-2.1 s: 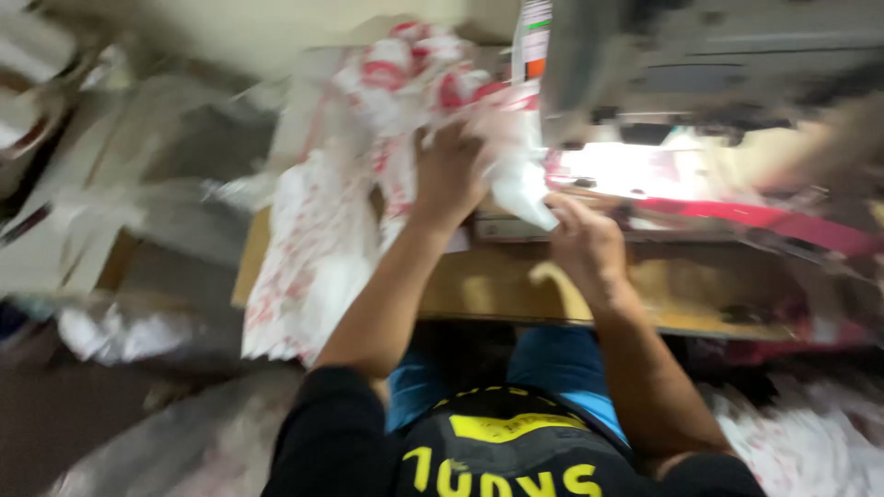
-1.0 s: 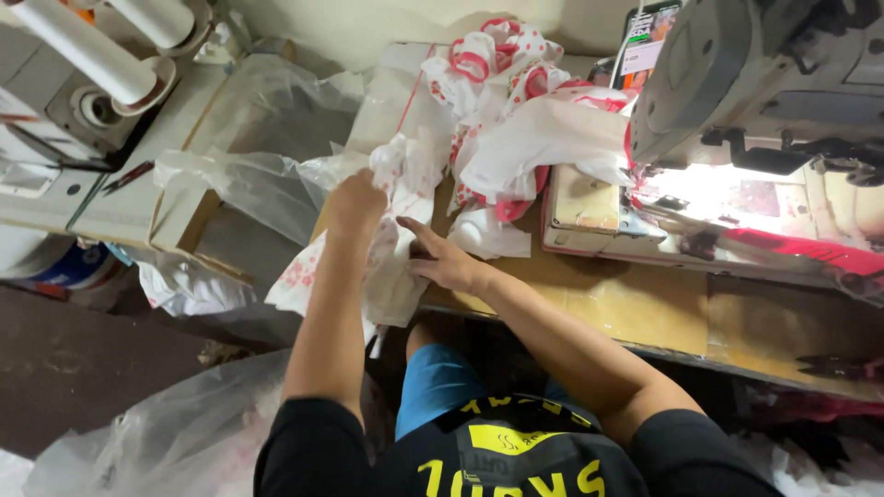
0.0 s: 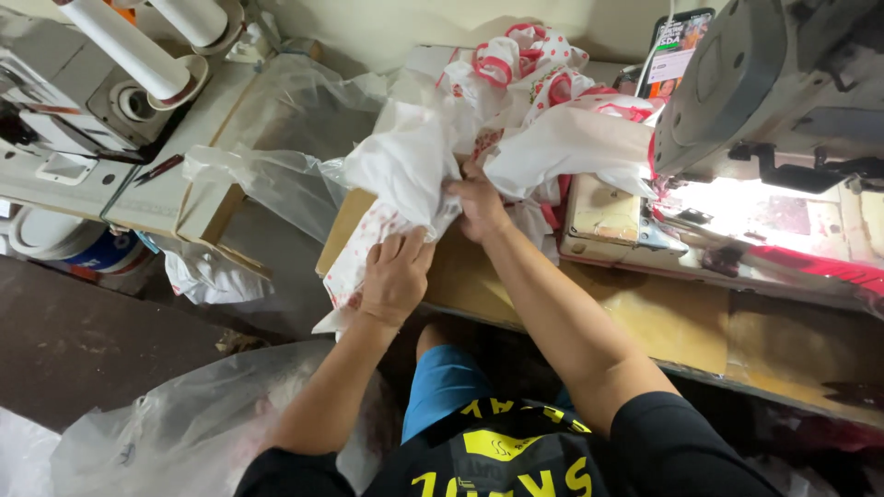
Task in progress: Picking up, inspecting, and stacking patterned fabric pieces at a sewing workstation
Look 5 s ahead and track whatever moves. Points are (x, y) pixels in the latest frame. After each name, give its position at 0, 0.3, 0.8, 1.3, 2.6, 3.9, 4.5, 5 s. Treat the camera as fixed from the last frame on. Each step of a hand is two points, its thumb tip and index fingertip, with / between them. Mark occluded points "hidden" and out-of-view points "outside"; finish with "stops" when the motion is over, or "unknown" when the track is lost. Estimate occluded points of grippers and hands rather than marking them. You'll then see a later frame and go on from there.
white floral garment with pink trim: hidden hidden (375, 178) (396, 209) (473, 284) (602, 269) (604, 206) (603, 230)
stack of white floral fabric pieces: (398, 200) (409, 225) (436, 233) (413, 266) stops
left hand: (420, 252)/(428, 243) (437, 262)/(444, 252) (319, 128)/(305, 95) (383, 201)/(428, 160) (433, 129)/(466, 80) (600, 261)/(616, 244) (605, 166)/(602, 129) (590, 301)/(590, 294)
right hand: (437, 181)/(447, 169) (486, 199)/(487, 186) (496, 179)/(492, 153) (409, 193)/(411, 192) (584, 307)/(563, 300) (647, 316)/(638, 320) (626, 283)/(629, 295) (637, 280)/(643, 287)

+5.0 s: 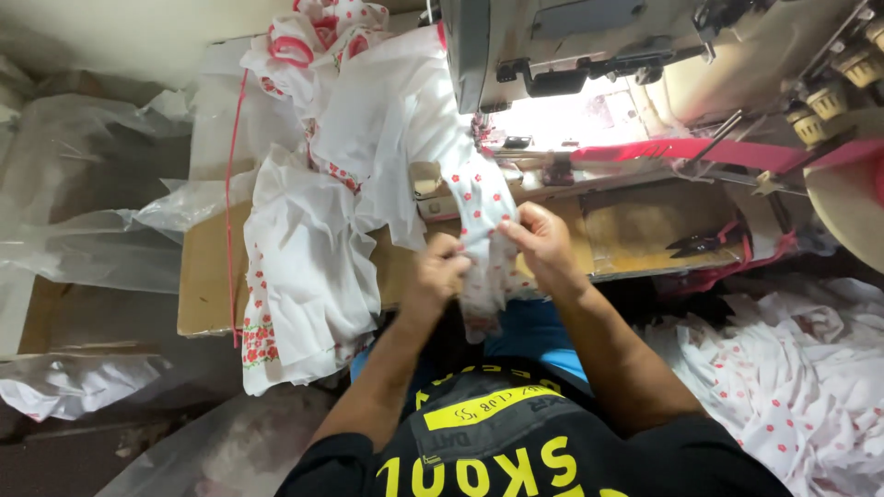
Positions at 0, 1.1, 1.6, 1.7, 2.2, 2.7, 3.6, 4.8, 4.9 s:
white floral garment with pink trim: (456, 186) (455, 200) (437, 163) (436, 153) (406, 112) (432, 226) (329, 218) (429, 198) (433, 196)
left hand: (469, 258)/(466, 251) (445, 280)/(449, 254) (440, 131)/(426, 104) (441, 135)/(428, 101) (445, 129)/(448, 109) (436, 269)/(444, 249) (388, 288)/(375, 288) (491, 170)/(471, 135) (476, 152)/(468, 120)
right hand: (502, 222)/(510, 227) (508, 226)/(505, 234) (503, 208)/(502, 218) (498, 209)/(495, 215) (494, 183)/(480, 167) (515, 214)/(484, 209) (408, 219)/(413, 219) (537, 222)/(532, 224) (536, 209)/(527, 210)

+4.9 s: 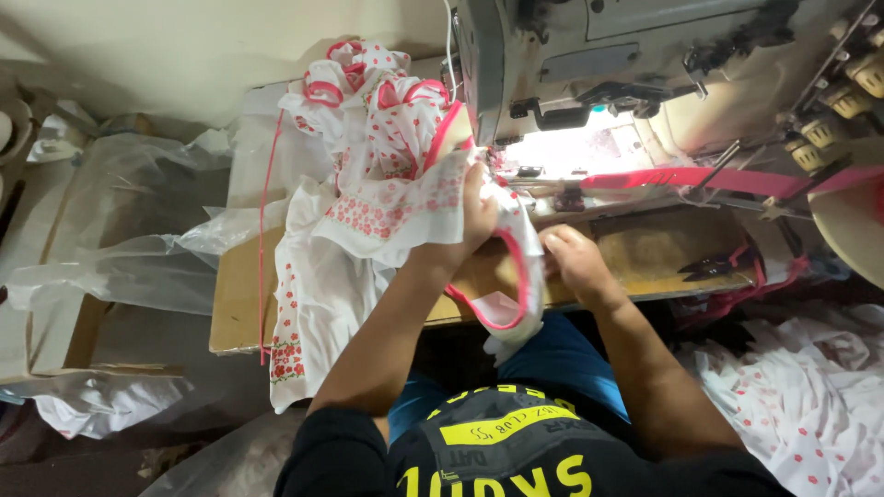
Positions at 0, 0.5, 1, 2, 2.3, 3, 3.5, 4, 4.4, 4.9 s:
white floral garment with pink trim: (449, 224) (448, 227) (461, 213) (445, 222) (420, 213) (391, 180) (385, 172) (390, 144) stops
white floral garment with pink trim: (318, 297) (318, 297) (318, 297) (318, 297) (318, 297) (288, 291) (300, 287) (216, 371) (361, 290) (418, 245)
left hand: (489, 183)/(481, 154) (479, 234)/(478, 193) (463, 174)/(457, 153) (467, 287)/(468, 274) (453, 193)/(461, 190) (322, 300)/(320, 296) (293, 234)/(299, 237) (67, 406)/(73, 373) (369, 182)/(372, 171) (465, 205)/(475, 193)
right hand: (546, 236)/(538, 237) (527, 262)/(525, 253) (518, 278)/(511, 276) (536, 279)/(533, 259) (527, 227)/(510, 206) (386, 197)/(397, 185) (364, 202)/(355, 182) (287, 241)/(287, 241) (450, 316)/(410, 279) (496, 280)/(493, 279)

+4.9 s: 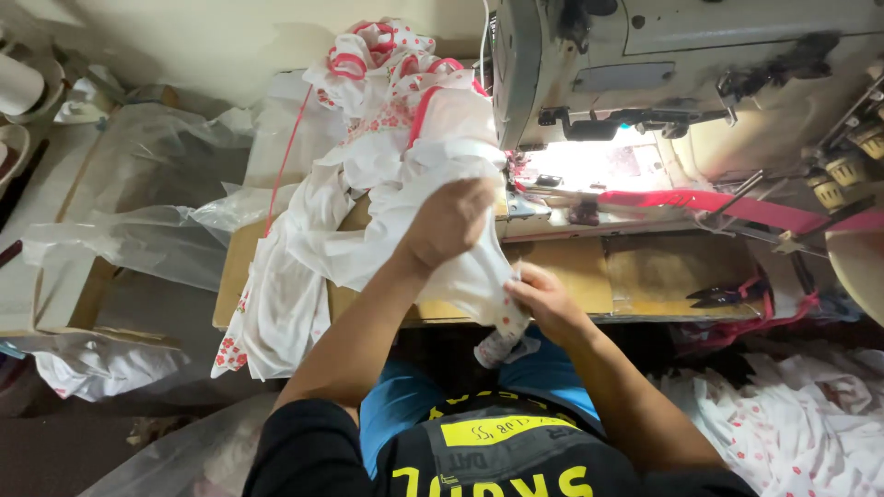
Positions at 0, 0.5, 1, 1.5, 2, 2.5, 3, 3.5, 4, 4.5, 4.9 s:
white floral garment with pink trim: (435, 242) (455, 263) (463, 259) (468, 250) (486, 211) (491, 224) (500, 234) (476, 206) (458, 167) (454, 131) (456, 240)
left hand: (483, 207)/(494, 196) (519, 235)/(512, 196) (512, 228)/(511, 190) (511, 214)/(504, 189) (457, 181)/(443, 148) (470, 306)/(476, 308) (459, 296)/(469, 299) (472, 184)/(463, 166) (490, 197)/(495, 175) (456, 132)/(460, 128) (491, 274)/(481, 233)
right hand: (506, 286)/(503, 284) (540, 329)/(535, 330) (560, 311)/(561, 321) (544, 297)/(545, 308) (529, 277)/(529, 287) (534, 300)/(535, 271) (529, 241)/(535, 254) (533, 256)/(527, 264) (527, 252)/(539, 219) (520, 236)/(520, 208) (498, 279)/(479, 278)

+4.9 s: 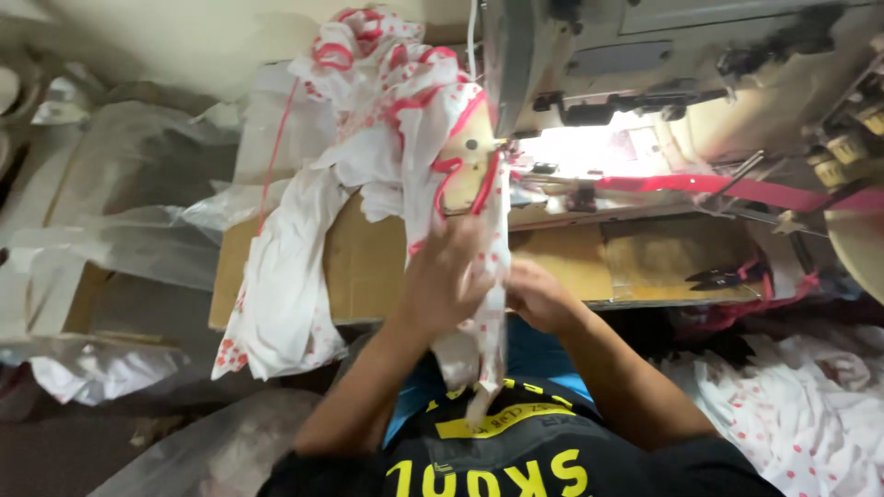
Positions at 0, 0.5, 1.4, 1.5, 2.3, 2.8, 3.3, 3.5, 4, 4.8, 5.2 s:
white floral garment with pink trim: (456, 235) (439, 258) (444, 232) (443, 235) (469, 229) (467, 204) (463, 220) (458, 221) (444, 167) (428, 154) (415, 148)
left hand: (492, 268)/(480, 226) (466, 286)/(463, 288) (499, 215)/(502, 170) (498, 215)/(496, 170) (491, 263)/(502, 237) (478, 150)/(478, 134) (469, 282)/(468, 274) (451, 268)/(459, 253) (445, 123)/(445, 107) (232, 223)/(221, 216) (270, 241)/(277, 234)
right hand: (498, 272)/(478, 271) (468, 287)/(446, 262) (485, 271)/(487, 263) (478, 272)/(484, 259) (557, 249)/(559, 252) (515, 240)/(516, 244) (530, 260)/(530, 224) (541, 257)/(542, 231) (522, 203)/(516, 184) (403, 173)/(411, 152) (387, 218)/(390, 207)

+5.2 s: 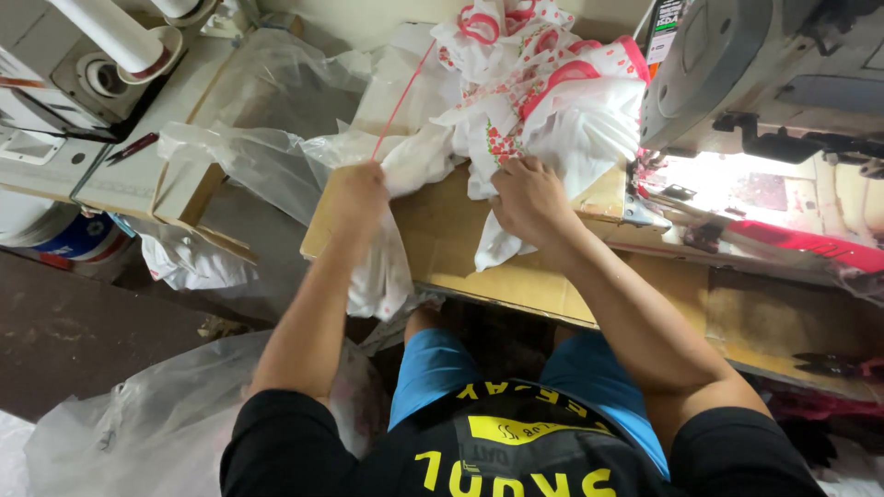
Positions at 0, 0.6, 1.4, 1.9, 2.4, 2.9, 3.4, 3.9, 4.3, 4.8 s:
white floral garment with pink trim: (559, 138) (576, 126) stops
white floral fabric piece: (384, 228) (388, 226) (393, 278) (409, 266) (466, 288) (542, 229) (567, 252) (563, 256) (548, 252) (561, 251)
left hand: (376, 192)/(382, 187) (353, 175)/(338, 153) (345, 230)/(369, 200) (349, 192)/(339, 199) (498, 259)/(514, 245) (543, 155)/(539, 141) (584, 206)/(589, 199) (610, 221)/(631, 197) (609, 238)/(608, 202) (640, 233)/(646, 188)
right hand: (494, 200)/(500, 190) (493, 211)/(489, 202) (469, 244)/(463, 203) (499, 314)/(490, 301) (504, 330)/(506, 330) (578, 257)/(578, 246) (585, 299)/(582, 293) (600, 293)/(597, 290) (577, 290)/(589, 245) (620, 294)/(617, 301)

